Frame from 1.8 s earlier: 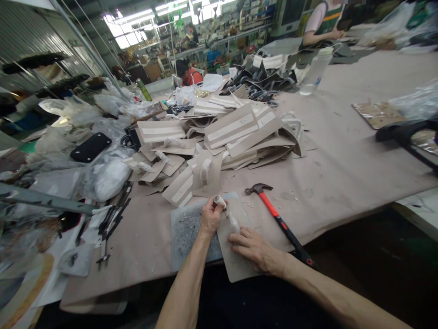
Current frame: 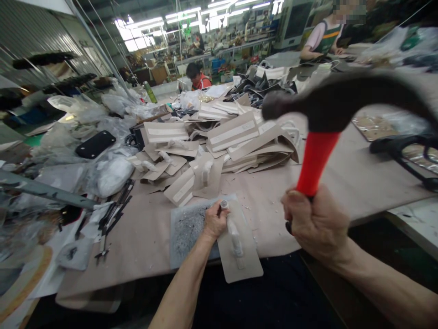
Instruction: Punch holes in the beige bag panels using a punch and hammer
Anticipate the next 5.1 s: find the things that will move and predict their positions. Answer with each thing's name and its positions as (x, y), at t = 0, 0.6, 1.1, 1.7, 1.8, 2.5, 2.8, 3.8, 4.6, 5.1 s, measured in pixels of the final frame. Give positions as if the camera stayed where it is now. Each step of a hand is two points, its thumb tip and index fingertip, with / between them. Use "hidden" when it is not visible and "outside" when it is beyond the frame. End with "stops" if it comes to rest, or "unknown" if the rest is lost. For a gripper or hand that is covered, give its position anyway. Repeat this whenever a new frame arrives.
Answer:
red and black claw hammer: (317, 160) (273, 218) (276, 221) (276, 221) (276, 221) (275, 223) (271, 205) (272, 219) stops
metal hole punch: (224, 206) (224, 207) (199, 185) (222, 199) (222, 200) (225, 201) (227, 202) (228, 203) (203, 208) hidden
beige bag panel with handle: (238, 243) (238, 243) (221, 235) (236, 242) (236, 241) (239, 240) (239, 240) (239, 240) (234, 228) (163, 225)
left hand: (227, 210)/(228, 208) (229, 210)/(228, 207) (206, 186)/(203, 184) (227, 202)/(224, 199) (228, 203)/(225, 201) (229, 206)/(228, 203) (230, 208)/(230, 204) (232, 208)/(230, 205) (208, 209)/(204, 205) unknown
right hand: (284, 200)/(286, 204) (268, 224)/(263, 210) (235, 227)/(232, 227) (228, 231)/(233, 214) (227, 232)/(233, 215) (266, 220)/(268, 223) (263, 211)/(270, 218) (269, 222)/(268, 214) (249, 209)/(243, 208) (170, 216)/(171, 205)

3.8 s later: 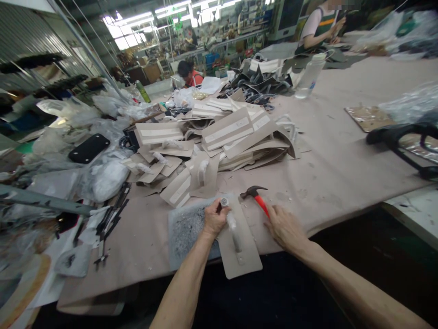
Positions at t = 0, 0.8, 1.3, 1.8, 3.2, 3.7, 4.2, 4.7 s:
red and black claw hammer: (269, 216) (272, 216) (272, 216) (272, 216) (272, 216) (275, 218) (266, 201) (341, 126)
metal hole punch: (224, 203) (199, 209) hidden hidden (214, 200) (215, 200) (219, 203) (219, 204)
beige bag panel with handle: (237, 239) (231, 228) (157, 231) hidden hidden hidden hidden hidden
beige bag panel with handle: (204, 175) (204, 175) (204, 175) (204, 175) (229, 239) (233, 240) stops
left hand: (228, 208)/(227, 204) (205, 209)/(201, 205) unknown
right hand: (266, 219)/(265, 211) (245, 208)/(240, 207) (164, 221)/(165, 210) (177, 210)/(177, 203) (227, 230)/(226, 217) (278, 223)/(280, 219) (261, 208)/(266, 215) (280, 182)/(280, 185)

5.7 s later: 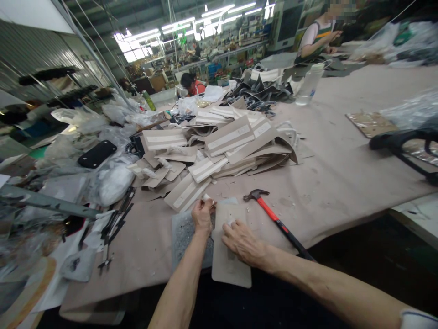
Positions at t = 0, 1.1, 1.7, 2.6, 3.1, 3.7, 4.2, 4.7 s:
red and black claw hammer: (278, 221) (278, 221) (277, 221) (276, 181) (276, 224) stops
metal hole punch: (207, 199) (221, 202) (223, 205) (227, 208) (227, 211) (210, 203) hidden hidden
beige bag panel with handle: (231, 245) (240, 245) (242, 247) (242, 247) (242, 247) (241, 245) (174, 233) hidden
left hand: (213, 200)/(211, 200) (226, 205)/(225, 203) (228, 208)/(227, 206) (230, 215)/(232, 213) (231, 215)/(232, 212) (214, 203)/(214, 203) unknown
right hand: (231, 240)/(227, 242) (229, 232)/(229, 226) (275, 224)/(279, 219) (274, 198)/(282, 203) (278, 228)/(282, 231) (240, 240)/(231, 240) (183, 227)/(181, 212) (180, 210)/(175, 204)

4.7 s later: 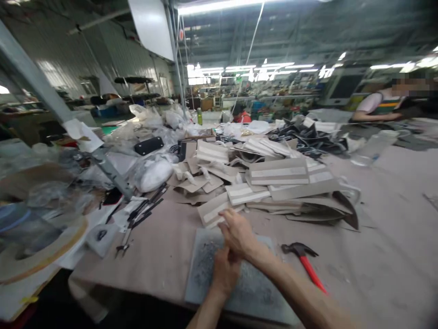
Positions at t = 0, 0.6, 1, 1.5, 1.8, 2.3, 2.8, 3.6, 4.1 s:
red and black claw hammer: (313, 276) (313, 276) (313, 276) (313, 276) (313, 276) (313, 276) (313, 276) (335, 255) (365, 231)
metal hole punch: hidden (237, 249) (237, 243) (238, 235) (249, 235) (253, 232) (252, 234) (256, 238) (255, 239)
beige bag panel with handle: (216, 211) (212, 214) (235, 235) (262, 289) (264, 291) (269, 291) (273, 291) (289, 289) (289, 289)
right hand: (220, 225)/(216, 217) (216, 207)/(210, 202) (252, 230)/(241, 228) (282, 300)/(269, 296) (292, 307)/(268, 288) (262, 281)/(254, 260) (285, 281)/(287, 259) (319, 263)/(325, 276) (342, 249)/(342, 257)

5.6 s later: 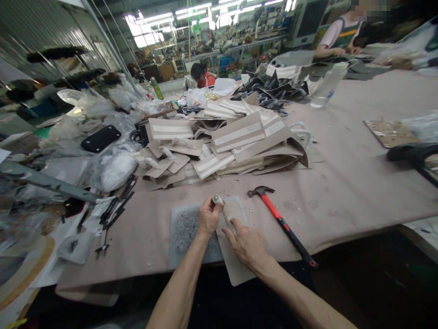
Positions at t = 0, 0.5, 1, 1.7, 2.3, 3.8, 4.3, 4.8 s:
red and black claw hammer: (280, 219) (280, 219) (276, 222) (327, 163) (272, 223) (258, 195) stops
metal hole punch: (218, 200) (219, 201) (223, 203) (225, 206) (225, 206) (205, 208) (198, 208) (213, 202)
beige bag panel with handle: (213, 164) (213, 164) (213, 164) (213, 164) (213, 164) (208, 163) (241, 189) (237, 247)
left hand: (224, 203)/(221, 200) (224, 203)/(223, 201) (227, 207)/(226, 204) (227, 210)/(228, 208) (227, 211)/(228, 209) (210, 210)/(209, 207) (205, 209)/(203, 207) (219, 205)/(217, 202)
right hand: (225, 229)/(230, 225) (261, 222)/(266, 215) (270, 220)/(268, 223) (291, 200)/(288, 207) (268, 224)/(268, 220) (204, 162)/(201, 168) (235, 210)/(232, 213) (247, 225)/(234, 210)

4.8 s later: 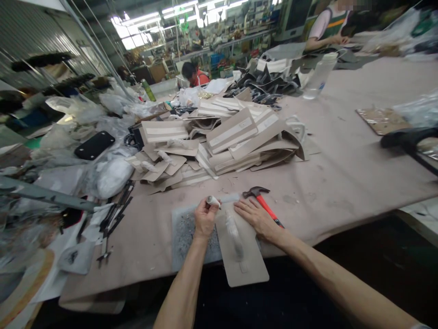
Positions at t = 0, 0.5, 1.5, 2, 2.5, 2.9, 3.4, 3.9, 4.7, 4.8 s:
red and black claw hammer: (276, 219) (266, 206) (276, 221) (276, 196) (311, 160) (272, 213) (281, 222) (281, 222) (279, 218) (279, 219)
metal hole punch: (212, 201) (220, 201) (225, 204) (227, 205) (227, 206) (227, 208) (220, 201) (211, 198) (224, 203) (224, 203)
left hand: (219, 204)/(217, 201) (225, 203)/(224, 201) (228, 210)/(230, 205) (228, 212)/(231, 208) (229, 212)/(230, 208) (229, 212)/(231, 208) (225, 201)/(221, 199) (217, 199)/(213, 197) (228, 206)/(228, 204) (229, 207)/(228, 204)
right hand: (248, 222)/(234, 208) (263, 213)/(251, 205) (274, 224)/(277, 219) (266, 204)/(271, 211) (269, 195)/(274, 201) (268, 214)/(272, 218) (235, 241)/(231, 240) (234, 229)/(237, 216) (276, 222)/(281, 218) (278, 223)/(280, 222)

